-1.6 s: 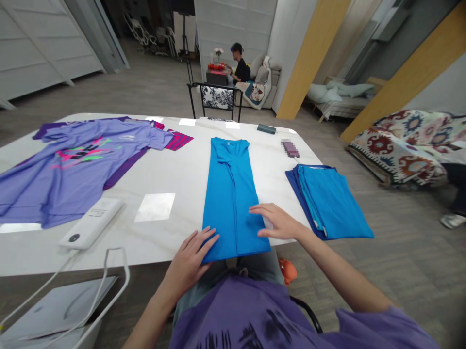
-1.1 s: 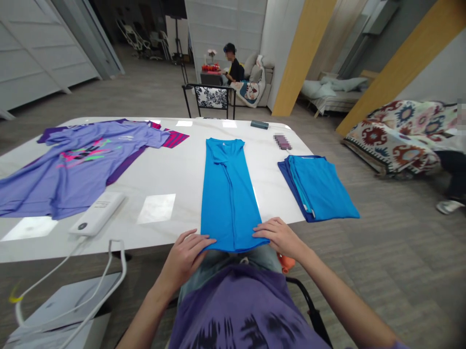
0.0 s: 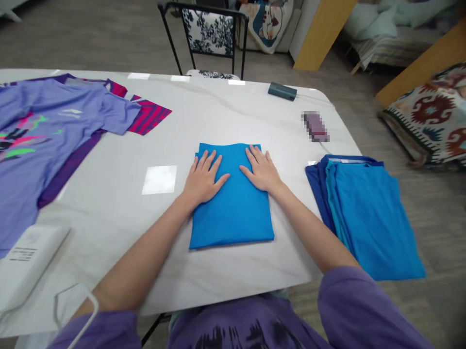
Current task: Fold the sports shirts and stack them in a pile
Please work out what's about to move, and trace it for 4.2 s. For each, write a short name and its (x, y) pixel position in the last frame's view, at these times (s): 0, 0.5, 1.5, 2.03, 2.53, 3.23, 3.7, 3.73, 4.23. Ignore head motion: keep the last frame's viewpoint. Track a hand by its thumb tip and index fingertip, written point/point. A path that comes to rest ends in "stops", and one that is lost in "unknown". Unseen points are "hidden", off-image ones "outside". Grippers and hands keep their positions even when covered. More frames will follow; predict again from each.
bright blue sports shirt: (232, 199) (231, 192) hidden (364, 217) (373, 214) stops
lavender printed sports shirt: (25, 145) (25, 145) (25, 145) (25, 145) (25, 145) (25, 145) (40, 157) (38, 157) (55, 159)
left hand: (228, 176)/(222, 156) (209, 157)/(195, 155) unknown
right hand: (240, 167)/(244, 149) (254, 160)/(263, 158) unknown

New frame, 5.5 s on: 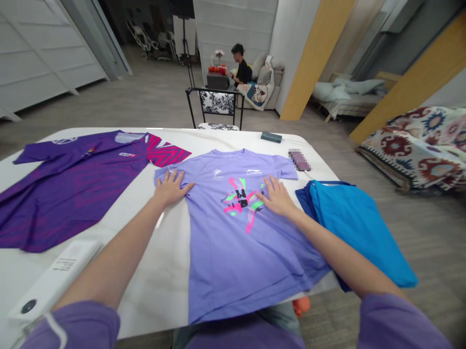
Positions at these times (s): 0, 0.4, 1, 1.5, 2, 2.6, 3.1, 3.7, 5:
lavender printed sports shirt: (244, 223) (229, 217) (230, 215) (228, 222) (227, 224) (227, 219) (226, 218) (226, 217) (229, 221)
left hand: (193, 183)/(183, 172) (183, 176)/(172, 167) (189, 297)/(188, 282) (145, 316)/(148, 304) (144, 317)/(150, 303) (175, 189)/(164, 182) (173, 191)/(162, 182) (171, 190)/(165, 181) (150, 270)/(143, 268)
right hand: (257, 193)/(265, 179) (269, 169)/(275, 164) (309, 268)/(305, 248) (317, 285)/(310, 267) (310, 290)/(304, 277) (270, 179)/(277, 174) (269, 179)/(279, 173) (272, 181)/(279, 172) (229, 173)/(230, 174)

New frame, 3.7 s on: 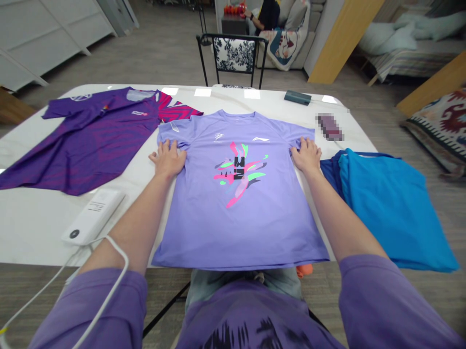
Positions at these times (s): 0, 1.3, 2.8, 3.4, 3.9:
lavender printed sports shirt: (239, 184) (233, 188) (257, 190) (259, 191) (248, 188)
left hand: (184, 151)/(177, 142) (166, 220)/(160, 218) (254, 274)/(249, 267) (242, 251)/(242, 216) (241, 250)/(237, 212)
right hand: (293, 148)/(303, 138) (245, 134)/(246, 136) (257, 115)/(262, 120) (265, 126)/(269, 118) (216, 123)/(220, 114)

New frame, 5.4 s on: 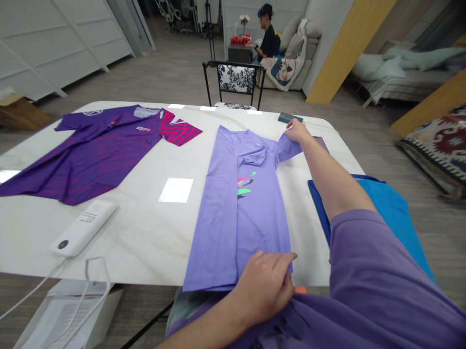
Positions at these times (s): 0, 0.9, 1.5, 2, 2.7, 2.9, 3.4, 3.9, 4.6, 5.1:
lavender printed sports shirt: (242, 204) (226, 203) (225, 204) (225, 206) (228, 212) (230, 212) (233, 209) (233, 208) (238, 214) (232, 205)
left hand: (286, 278)/(297, 259) (216, 258)/(217, 249) (211, 262)/(216, 252) (210, 276)/(215, 251) (213, 256)/(218, 243) (237, 200)/(242, 193) (248, 190)/(248, 176) (224, 247)/(228, 223) (221, 210)/(230, 192) (226, 141)/(223, 142)
right hand: (285, 134)/(287, 128) (227, 145)/(235, 144) (238, 158)/(238, 153) (248, 274)/(238, 248) (253, 251)/(254, 241) (253, 241)/(260, 240) (262, 248)/(265, 247) (242, 184)/(243, 175) (254, 134)/(254, 133) (253, 137)/(255, 136)

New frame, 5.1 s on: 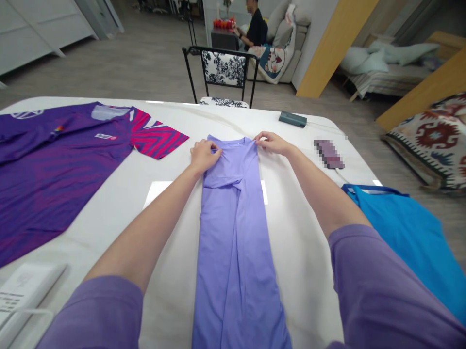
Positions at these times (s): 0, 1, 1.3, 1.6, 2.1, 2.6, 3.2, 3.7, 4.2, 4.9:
lavender printed sports shirt: (234, 233) (238, 233) (239, 230) (237, 223) (243, 277) (240, 203) (240, 211) (242, 189) (430, 187) (371, 242)
left hand: (221, 151)/(217, 151) (238, 240)/(244, 214) outside outside outside (216, 179)/(210, 165) (219, 184)/(207, 175) (245, 177)/(216, 161) unknown
right hand: (255, 145)/(257, 144) (257, 188)/(252, 173) outside outside outside (275, 183)/(270, 165) (260, 183)/(272, 176) (288, 181)/(290, 176) unknown

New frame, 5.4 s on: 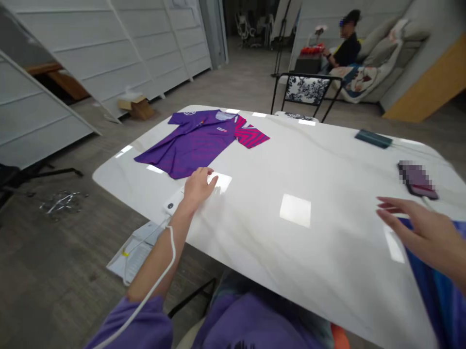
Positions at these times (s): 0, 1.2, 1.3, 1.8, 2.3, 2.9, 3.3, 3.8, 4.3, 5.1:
purple and pink sports shirt: (195, 142) (279, 182) (288, 189) (290, 197) (287, 212) (273, 211) (275, 206) (283, 200) (276, 202) (270, 201)
left hand: (216, 178)/(214, 173) (362, 277)/(349, 239) (388, 301)/(383, 260) (232, 228)/(232, 214) (217, 243)/(221, 233) (252, 140)/(249, 139) (248, 138)/(241, 136) (271, 210)/(266, 189) (221, 225)/(215, 214) (213, 226)/(210, 227)

